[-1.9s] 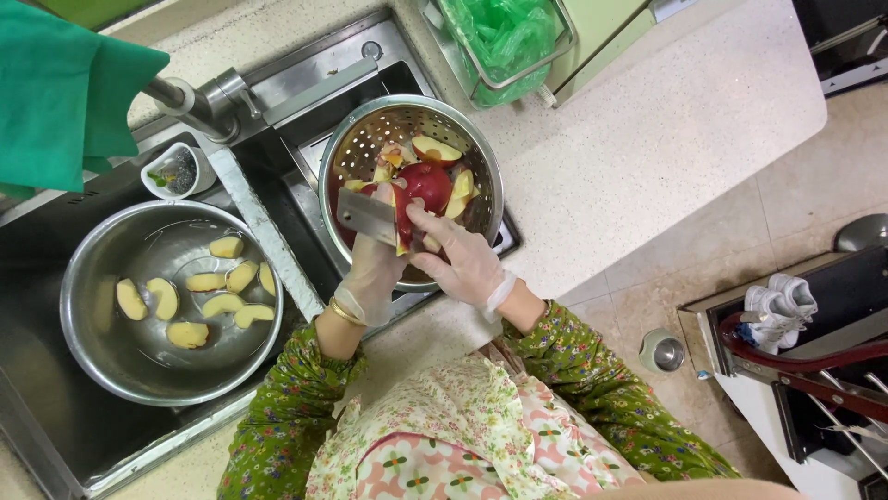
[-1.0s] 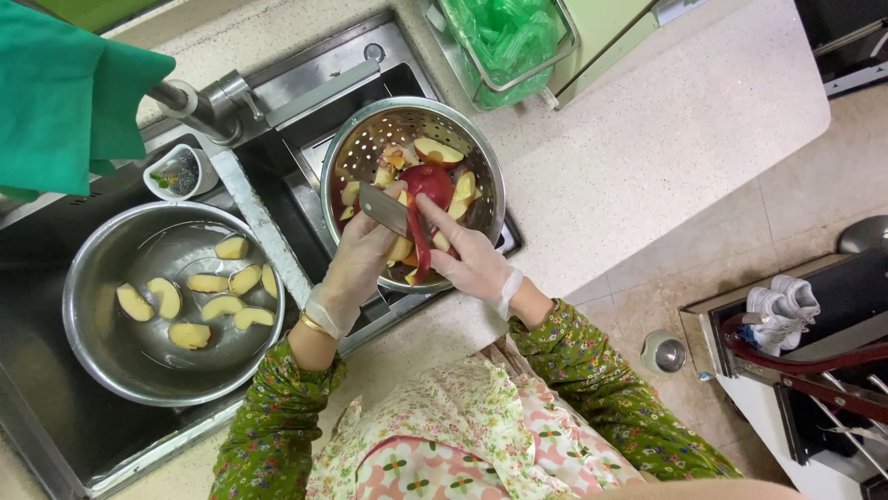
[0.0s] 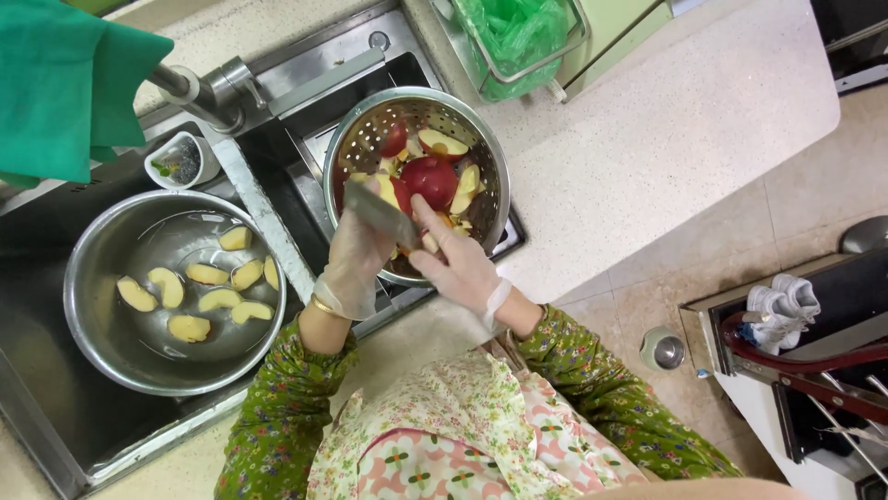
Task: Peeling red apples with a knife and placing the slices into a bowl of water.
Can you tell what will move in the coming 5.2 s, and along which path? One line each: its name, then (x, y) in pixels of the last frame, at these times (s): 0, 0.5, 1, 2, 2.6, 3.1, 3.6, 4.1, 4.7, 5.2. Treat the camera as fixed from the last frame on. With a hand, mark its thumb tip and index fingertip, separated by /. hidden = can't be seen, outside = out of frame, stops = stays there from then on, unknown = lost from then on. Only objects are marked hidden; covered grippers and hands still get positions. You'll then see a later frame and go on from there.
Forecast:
knife with wooden handle: (404, 232) (408, 228) (448, 241) (435, 251) (495, 232) (498, 224) (463, 237) (425, 227) (447, 228) (459, 219)
apple wedge: (388, 199) (397, 207) (414, 230) (393, 239) (318, 279) (250, 314) stops
apple wedge: (466, 187) (466, 187) (466, 187) (466, 187) (466, 187) (448, 191) (430, 194) (424, 191) (419, 187) (408, 190)
left hand: (370, 187)/(380, 178) (375, 194)/(383, 177) (397, 204)/(414, 187) (378, 216)/(394, 208) (365, 178)/(360, 153) (469, 214)/(475, 190) (422, 201)/(433, 178) (418, 188)/(432, 182) (424, 205)/(404, 172) (406, 196)/(402, 166)
right hand: (420, 253)/(423, 207) (419, 252)/(419, 201) (435, 217)/(429, 184) (424, 236)/(412, 198) (494, 203)/(484, 178) (505, 208)/(484, 186) (465, 223)/(447, 203) (440, 254)/(440, 198) (450, 205)/(435, 179) (456, 199)/(448, 182)

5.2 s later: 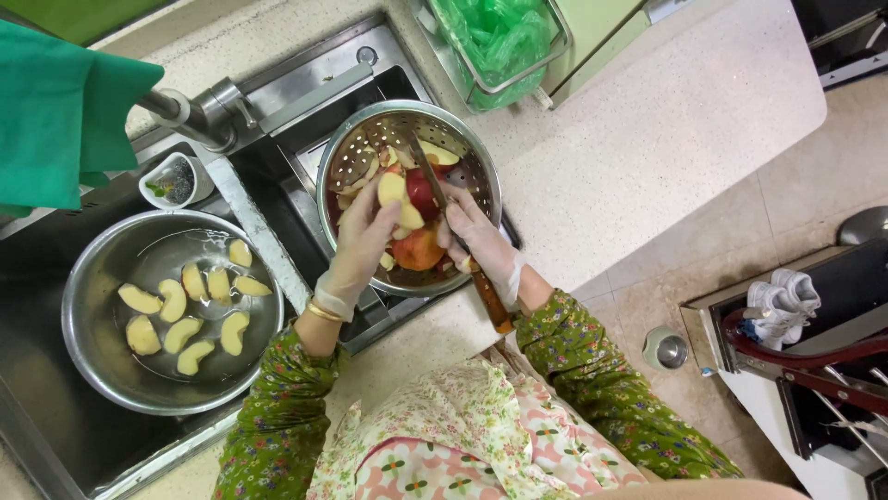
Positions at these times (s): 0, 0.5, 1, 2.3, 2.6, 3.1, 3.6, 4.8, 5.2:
knife with wooden handle: (452, 226) (426, 224) (429, 223) (415, 217) (417, 218) (448, 235) (409, 249) (401, 249) (400, 232)
apple wedge: (398, 200) (402, 229) (408, 216) (408, 220) (408, 231) (402, 235) (386, 211) (399, 213) (405, 207)
left hand: (399, 204)/(394, 175) (393, 212)/(412, 200) (398, 201)/(413, 202) (396, 203)/(406, 186) (402, 229)/(407, 193) (389, 238)/(415, 206) (365, 204)/(383, 191) (377, 202)/(397, 185) (385, 214)/(392, 197)
right hand: (448, 206)/(440, 189) (428, 244)/(437, 188) (436, 241)/(426, 210) (423, 245)/(417, 200) (432, 240)/(423, 196) (460, 211)/(427, 204) (407, 270)/(410, 203) (415, 269)/(415, 209) (407, 255)/(415, 197)

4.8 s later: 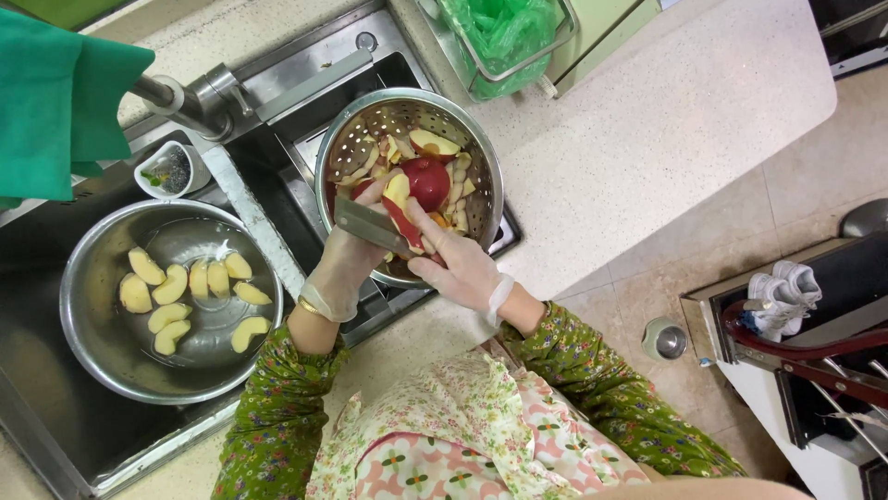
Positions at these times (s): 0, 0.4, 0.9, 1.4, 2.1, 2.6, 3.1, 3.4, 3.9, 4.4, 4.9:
knife with wooden handle: (401, 242) (400, 225) (465, 230) (487, 228) (464, 232) (443, 238) (457, 224) (433, 246) (427, 219) (417, 231) (457, 226)
apple wedge: (398, 206) (404, 200) (277, 237) (233, 259) stops
bruised apple wedge: (434, 143) (434, 143) (434, 143) (437, 150) (422, 168) (413, 191) (404, 195) (399, 176) (413, 191) (407, 205) (402, 204)
left hand: (377, 194)/(397, 177) (385, 206)/(392, 189) (289, 236)/(272, 211) (432, 144)/(413, 133) (397, 156)/(405, 150) (384, 184)/(401, 180) (377, 185)/(389, 178) (378, 179)/(386, 169) (395, 193)/(411, 188) (404, 216)/(409, 185) (388, 189)/(403, 178)
right hand: (415, 262)/(415, 201) (407, 248)/(415, 188) (461, 207)/(459, 181) (495, 200)/(468, 193) (460, 210)/(450, 180) (436, 213)/(435, 189) (452, 191)/(441, 194) (425, 230)/(432, 187) (425, 217)/(427, 189) (424, 238)/(427, 178) (449, 209)/(440, 178)

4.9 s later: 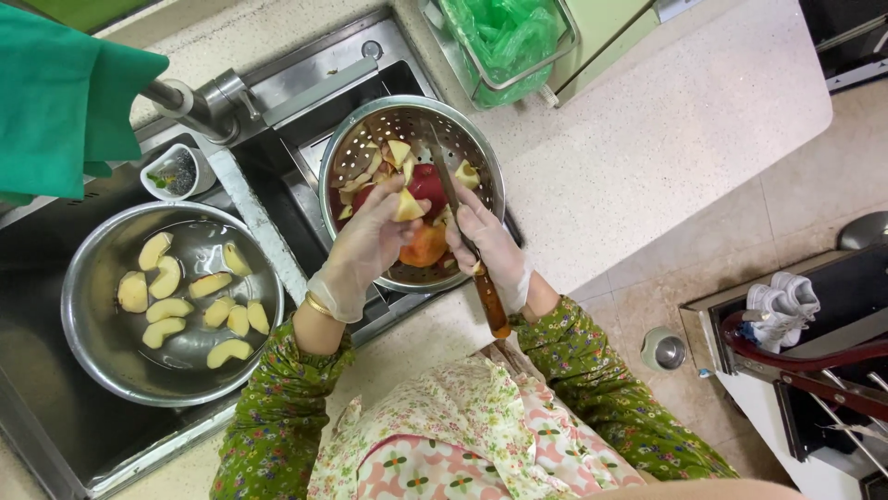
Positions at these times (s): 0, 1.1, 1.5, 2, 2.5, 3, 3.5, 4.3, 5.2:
knife with wooden handle: (462, 229) (466, 232) (426, 234) (431, 227) (424, 233) (414, 239) (477, 231) (444, 216) (428, 224)
bruised apple wedge: (408, 207) (415, 207) (425, 213) (420, 204) (412, 210) (395, 231) (336, 243) (242, 262) (242, 262)
small apple chunk: (398, 151) (398, 151) (398, 151) (398, 151) (398, 151) (398, 151) (398, 151) (402, 187) (408, 218)
left hand: (394, 192)/(408, 181) (417, 210)/(417, 177) (409, 215)/(415, 199) (408, 209)/(419, 184) (404, 213)/(413, 195) (393, 235)/(400, 211) (284, 226)/(264, 199) (410, 192)/(420, 162) (398, 210)/(413, 198)
right hand: (454, 213)/(445, 182) (462, 221)/(452, 185) (441, 254)/(435, 193) (442, 245)/(436, 193) (432, 255)/(423, 201) (420, 248)/(404, 217) (472, 205)/(463, 175) (447, 226)/(445, 174) (426, 233)/(414, 196)

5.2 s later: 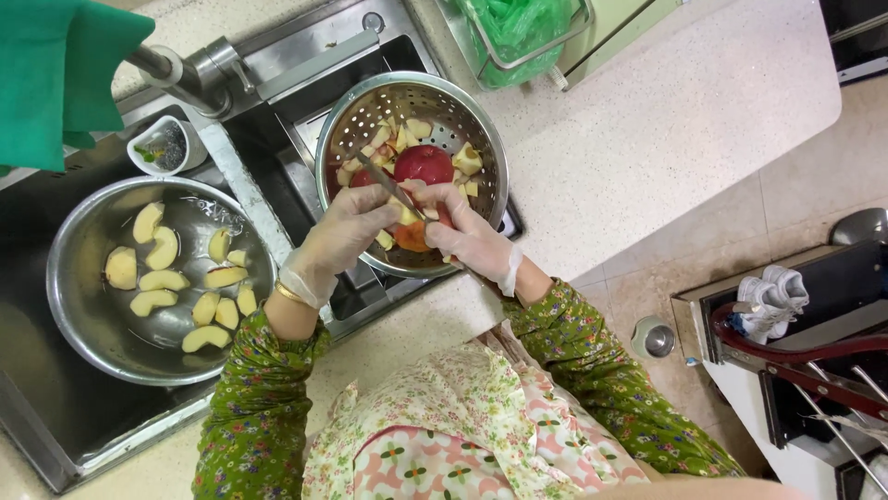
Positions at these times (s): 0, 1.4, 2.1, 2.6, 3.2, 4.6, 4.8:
knife with wooden handle: (427, 222) (470, 217) (439, 227) (424, 212) (435, 222) (416, 216) (434, 219)
small apple chunk: (405, 212) (199, 276) stops
red apple with sticker: (423, 168) (417, 138) (394, 178) (383, 183) (397, 178) (403, 193) (390, 203)
left hand: (396, 206)/(412, 193) (389, 116)/(423, 114) (413, 196)/(376, 148) (398, 196)/(378, 152) (411, 195)/(384, 146) (367, 171)/(417, 192) (368, 173)/(415, 191)
right hand: (426, 231)/(414, 192) (480, 204)/(462, 168) (432, 224)/(431, 177) (418, 209)/(413, 183) (421, 213)/(425, 183) (413, 214)/(413, 177) (439, 198)/(419, 188)

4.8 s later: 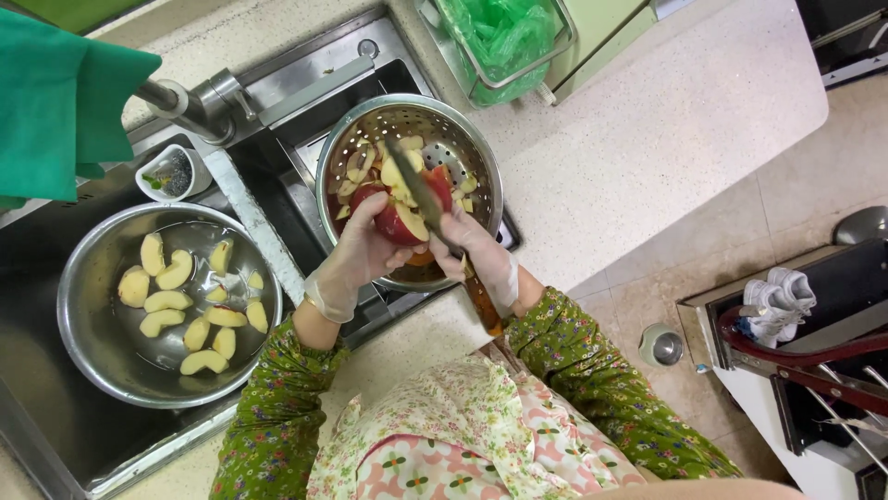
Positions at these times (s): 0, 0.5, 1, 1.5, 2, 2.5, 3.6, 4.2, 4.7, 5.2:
knife with wooden handle: (443, 233) (435, 246) (428, 234) (457, 233) (402, 237) (420, 220) (410, 227) (398, 236) (409, 231) (414, 222)
red apple with sticker: (400, 219) (402, 201) (410, 213) (381, 202) (387, 203) (394, 206) (387, 225) (390, 218) (395, 225) (398, 226)
left hand: (377, 191)/(423, 206) (412, 225)/(389, 164) (410, 219)/(414, 205) (371, 193)/(386, 180) (361, 183)/(400, 180) (389, 196)/(386, 166) (381, 221)/(400, 197) (374, 184)/(399, 192) (377, 188)/(397, 195) (386, 200)/(407, 193)
right hand: (447, 213)/(427, 203) (432, 242)/(430, 194) (424, 235)/(421, 197) (455, 208)/(436, 213) (409, 265)/(405, 211) (423, 237)/(426, 189) (420, 252)/(418, 196) (413, 261)/(411, 208) (422, 260)/(413, 205) (426, 251)/(418, 205)

